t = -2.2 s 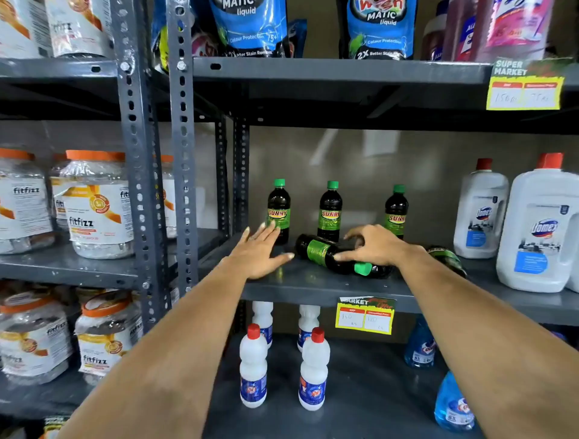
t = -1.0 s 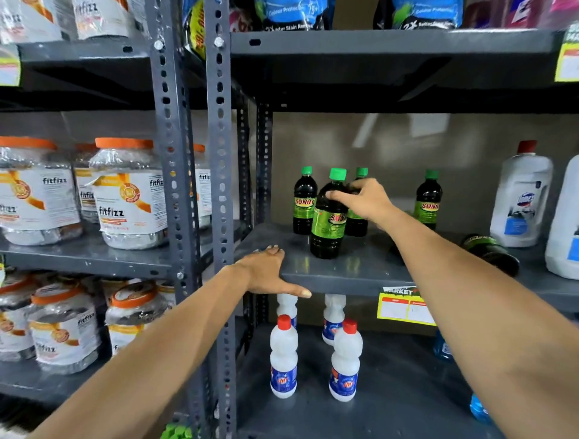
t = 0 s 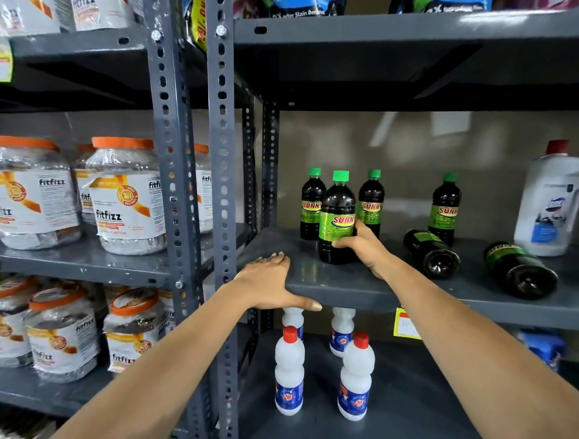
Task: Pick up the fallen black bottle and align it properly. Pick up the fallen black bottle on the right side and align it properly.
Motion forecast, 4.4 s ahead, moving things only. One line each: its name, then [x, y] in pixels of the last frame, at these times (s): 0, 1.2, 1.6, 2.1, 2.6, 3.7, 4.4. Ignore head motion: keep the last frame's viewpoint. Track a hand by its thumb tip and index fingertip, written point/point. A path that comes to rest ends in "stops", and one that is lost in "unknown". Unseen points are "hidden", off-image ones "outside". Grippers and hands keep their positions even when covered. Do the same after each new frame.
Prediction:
black Sunny bottle with green cap: [337, 220] [319, 220] stops
black Sunny bottle with green cap: [432, 253] [432, 253] [432, 253] [427, 255] [410, 223] [400, 224] [390, 224]
left hand: [318, 307]/[290, 252] [317, 306]/[290, 254] [344, 303]/[318, 265] [395, 302]/[360, 258] [396, 314]/[359, 259] [394, 315]/[360, 258] [389, 318]/[360, 259]
right hand: [330, 245]/[335, 225] [320, 253]/[326, 233] [379, 211]/[384, 198] [404, 240]/[423, 247] [399, 232]/[410, 227] [391, 256]/[397, 232] [388, 256]/[394, 233]

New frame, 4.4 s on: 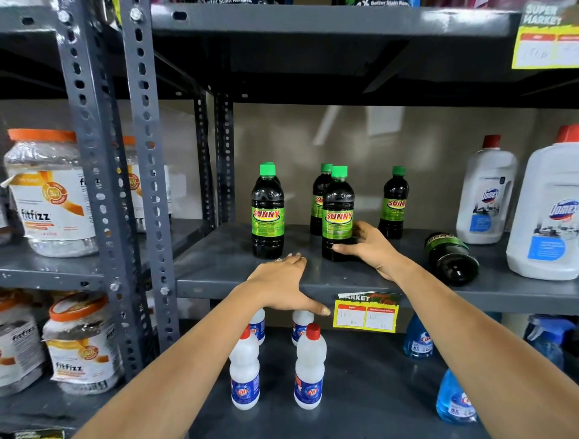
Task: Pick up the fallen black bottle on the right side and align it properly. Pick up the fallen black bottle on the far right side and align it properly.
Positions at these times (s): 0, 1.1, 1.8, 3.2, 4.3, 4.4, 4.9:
black Sunny bottle with green cap: [451, 258] [449, 258] [422, 236] [411, 220] stops
left hand: [328, 310]/[307, 253] [397, 299]/[360, 264] [398, 302]/[372, 264] [403, 305]/[374, 262] [346, 257]/[311, 231] [349, 255]/[326, 236] [356, 254]/[328, 233]
right hand: [334, 250]/[343, 226] [437, 226]/[458, 215] [423, 211]/[427, 232] [404, 235]/[422, 216] [398, 245]/[413, 225] stops

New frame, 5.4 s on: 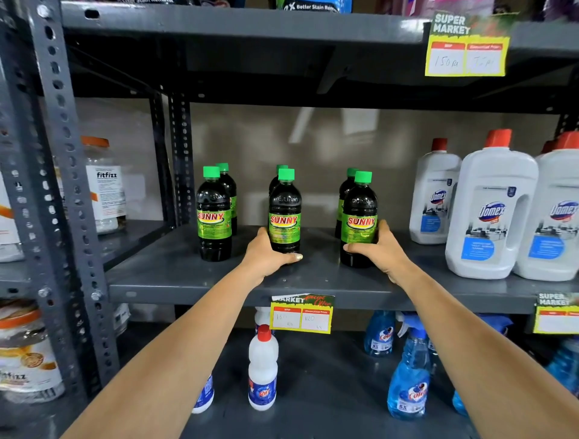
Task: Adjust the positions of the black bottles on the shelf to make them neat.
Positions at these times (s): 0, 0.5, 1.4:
left hand: [301, 257]/[276, 235] [288, 270]/[254, 242] [190, 309]/[172, 255]
right hand: [344, 247]/[363, 227] [349, 232]/[388, 203] [201, 242]/[222, 231]

